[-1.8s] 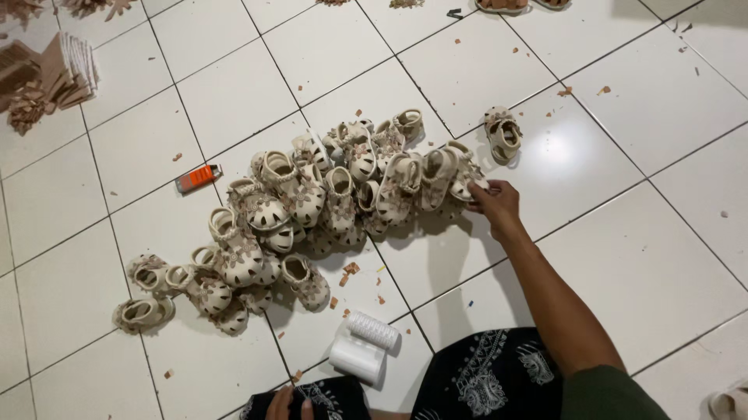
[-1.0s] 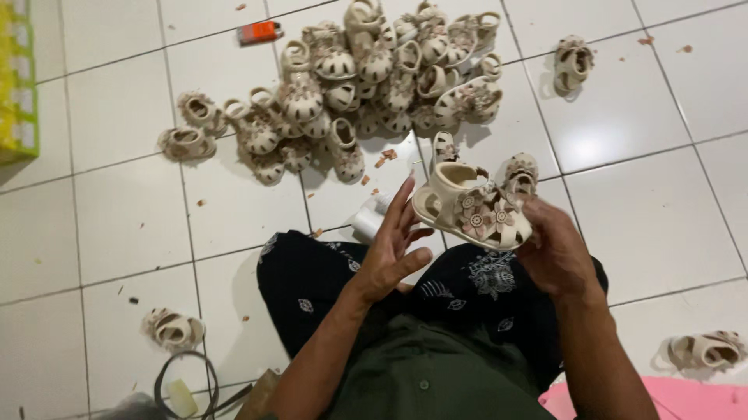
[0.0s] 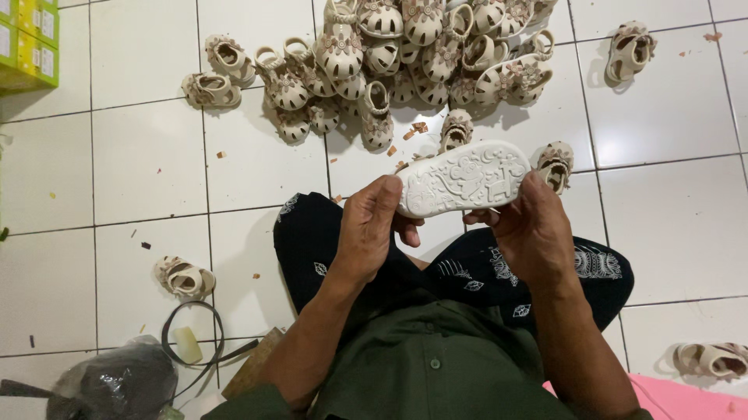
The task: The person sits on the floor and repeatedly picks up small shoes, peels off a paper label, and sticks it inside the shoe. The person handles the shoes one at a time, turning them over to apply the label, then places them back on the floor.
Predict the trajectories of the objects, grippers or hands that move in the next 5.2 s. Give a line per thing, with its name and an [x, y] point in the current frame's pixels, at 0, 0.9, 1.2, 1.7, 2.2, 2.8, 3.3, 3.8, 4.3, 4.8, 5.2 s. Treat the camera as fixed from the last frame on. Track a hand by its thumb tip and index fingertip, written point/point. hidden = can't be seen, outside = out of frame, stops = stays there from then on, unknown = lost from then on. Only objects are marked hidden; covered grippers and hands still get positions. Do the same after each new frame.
cream toddler sandal with flowers: [462, 180] [429, 178] [327, 207] [359, 173] [372, 166] [372, 166] [372, 166] [372, 166] [372, 166] [372, 166] [371, 156]
curled white sheet of labels: hidden hidden [415, 197] [448, 135] [452, 155] [449, 159] [453, 164] [459, 126] [507, 124] [451, 159] [453, 154]
small paper label: hidden hidden hidden hidden hidden hidden hidden hidden [486, 133] [401, 160] [353, 175]
left hand: [390, 180]/[421, 202] [441, 218]/[398, 161] [302, 216]/[335, 187] [343, 154]/[365, 154] [410, 143]/[431, 147] [419, 152]/[440, 150] [427, 156]/[448, 164] [455, 155]/[468, 168] [474, 135]/[484, 152] [342, 141]/[351, 143] [337, 169]/[349, 169]
right hand: [535, 172]/[489, 162] [499, 161]/[464, 155] [425, 198]/[429, 217] [448, 165]/[454, 157] [451, 189]/[441, 169] [449, 183]/[462, 164] [455, 186]/[467, 167] [470, 171]/[476, 152] [491, 152]/[499, 137] [439, 183]/[448, 158] [390, 180]/[393, 135]

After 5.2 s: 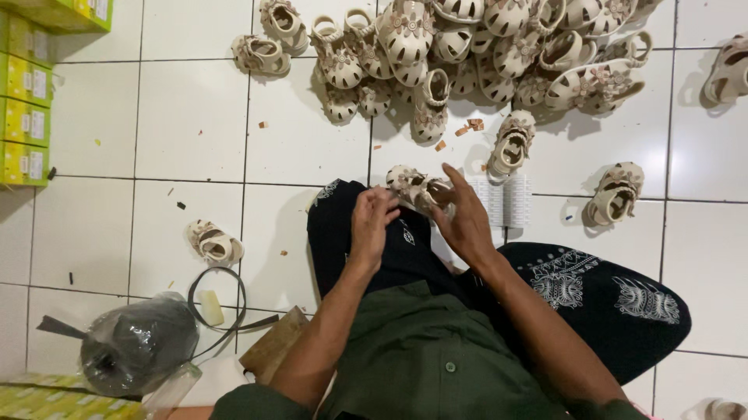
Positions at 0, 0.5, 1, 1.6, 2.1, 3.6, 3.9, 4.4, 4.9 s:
cream toddler sandal with flowers: [418, 189] [456, 207] [464, 202] [457, 193] [454, 191] [457, 190] [549, 170] [734, 24] [711, 54]
small paper label: [395, 198] [486, 199] hidden hidden hidden hidden hidden hidden hidden
left hand: [380, 192]/[391, 190] [425, 179]/[465, 182] [431, 180]/[470, 179] [428, 175]/[468, 173] [425, 175]/[465, 174] [423, 173]/[459, 170] [464, 171]/[483, 173] [407, 165]/[422, 180] [456, 170]/[465, 182]
right hand: [432, 212]/[444, 169] [529, 206]/[496, 204] [472, 234]/[473, 208] [478, 215]/[475, 199] [472, 213]/[471, 202] [451, 240]/[470, 217] [561, 197]/[554, 202] [719, 42]/[735, 34] [624, 203]/[642, 174]

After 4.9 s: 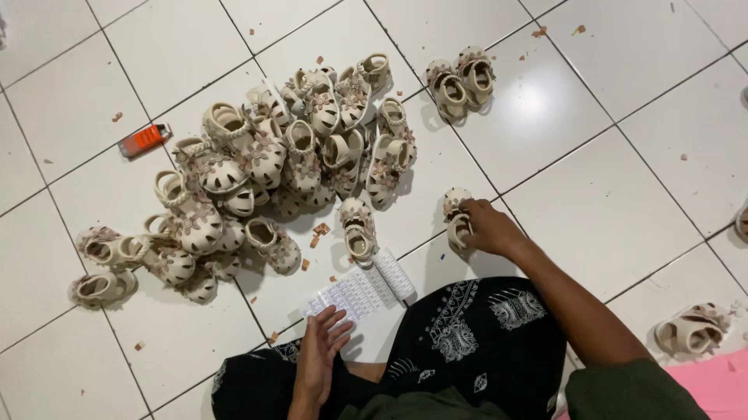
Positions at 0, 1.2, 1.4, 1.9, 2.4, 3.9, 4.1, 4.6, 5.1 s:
cream toddler sandal with flowers: [458, 219] [341, 331] [348, 334] [347, 337] [221, 373] [245, 343] [245, 343] [245, 343] [240, 354]
curled white sheet of labels: [361, 292] [361, 292] [361, 292] [361, 292] [355, 304] [349, 316] [345, 313] [323, 332] [328, 332]
small paper label: hidden hidden hidden hidden hidden hidden [317, 332] [260, 339] [271, 291]
left hand: [310, 317]/[334, 308] outside outside outside/[281, 417] [186, 407]/[224, 357] [324, 338]/[327, 328] [327, 334]/[331, 322] [272, 337]/[257, 324] [232, 358]/[226, 346]
right hand: [467, 243]/[466, 209] [343, 351]/[319, 336] [349, 356]/[325, 339] [351, 353]/[324, 351] [328, 329]/[330, 309] [323, 344]/[318, 329] [325, 339]/[322, 328] [319, 335]/[314, 315] [274, 333]/[272, 286]

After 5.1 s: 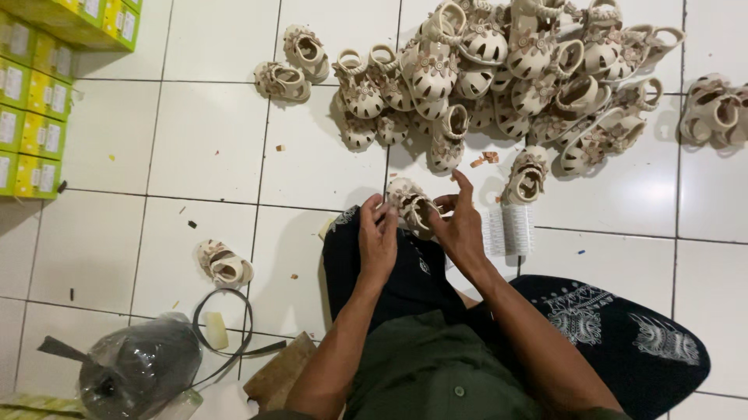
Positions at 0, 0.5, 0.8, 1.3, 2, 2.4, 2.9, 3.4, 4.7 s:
cream toddler sandal with flowers: [411, 207] [467, 236] [476, 241] [494, 242] [488, 226] [484, 225] [488, 223] [483, 220] [708, 327]
small paper label: [455, 176] [542, 223] [510, 233] [510, 242] hidden hidden hidden hidden hidden
left hand: [394, 206]/[382, 195] [467, 237]/[480, 231] [443, 225]/[480, 231] [456, 226]/[491, 223] [450, 221]/[484, 217] [449, 221]/[486, 214] [450, 221]/[488, 215] [452, 225]/[480, 213] [543, 273]/[553, 267]
right hand: [430, 212]/[459, 173] [493, 258]/[545, 224] [550, 245]/[516, 239] [516, 263]/[517, 250] [506, 254]/[504, 238] [505, 251]/[496, 235] [511, 250]/[498, 231] [498, 251]/[504, 246] [657, 343]/[650, 334]

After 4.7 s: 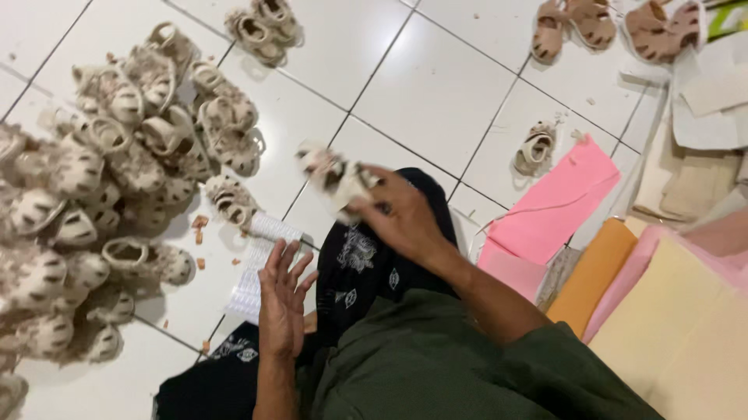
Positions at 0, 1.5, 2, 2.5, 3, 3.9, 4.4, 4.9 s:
cream toddler sandal with flowers: [341, 181] [503, 131] stops
cream toddler sandal with flowers: [233, 202] [211, 193] [169, 291] [169, 309] [169, 306] [148, 381] [186, 324] [227, 280]
curled white sheet of labels: [262, 266] [262, 266] [262, 266] hidden hidden [249, 266] [267, 234] [266, 203]
left hand: [258, 270]/[281, 242] [212, 327]/[241, 300] [142, 307]/[114, 270] [110, 336]/[92, 280] [114, 318]/[110, 270] [122, 384]/[159, 340] [167, 329]/[207, 291] [222, 264]/[239, 264]
right hand: [358, 209]/[356, 205] [217, 208]/[228, 204] [240, 250]/[221, 261] [249, 268]/[217, 289] [247, 270]/[217, 294] [269, 231]/[270, 205] [279, 243]/[253, 241] [271, 250]/[266, 235]

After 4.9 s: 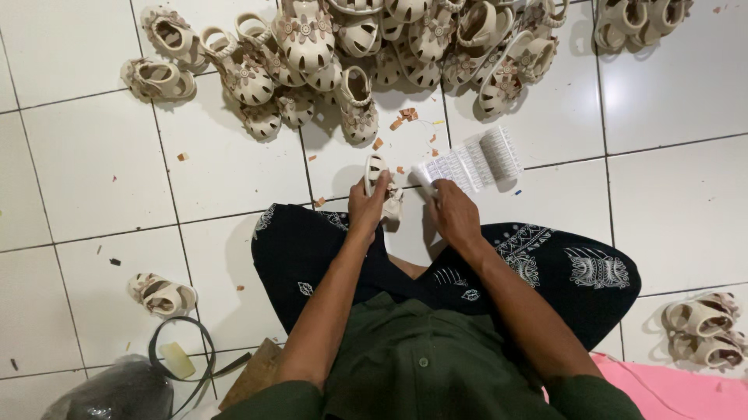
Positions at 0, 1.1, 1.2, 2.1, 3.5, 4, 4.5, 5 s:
cream toddler sandal with flowers: [382, 191] [356, 177] [356, 177] [356, 177] [352, 170] [403, 233] [412, 229] [419, 218]
curled white sheet of labels: [467, 167] [470, 183] [472, 184] [475, 176] [450, 193] [450, 193] [450, 193] hidden
small paper label: hidden hidden hidden hidden [413, 159] [416, 150] [431, 231] hidden
left hand: [388, 173]/[388, 179] [422, 178]/[437, 179] [420, 178]/[436, 180] [389, 177]/[376, 167] [361, 191]/[337, 168] [369, 207]/[414, 205] [375, 212]/[428, 214] [381, 202]/[424, 199]
right hand: [427, 201]/[435, 185] [442, 190]/[450, 172] [444, 188]/[451, 172] [452, 186]/[457, 180] [413, 184]/[419, 163] [416, 192]/[430, 157] [456, 233]/[437, 228] [429, 247]/[426, 221]

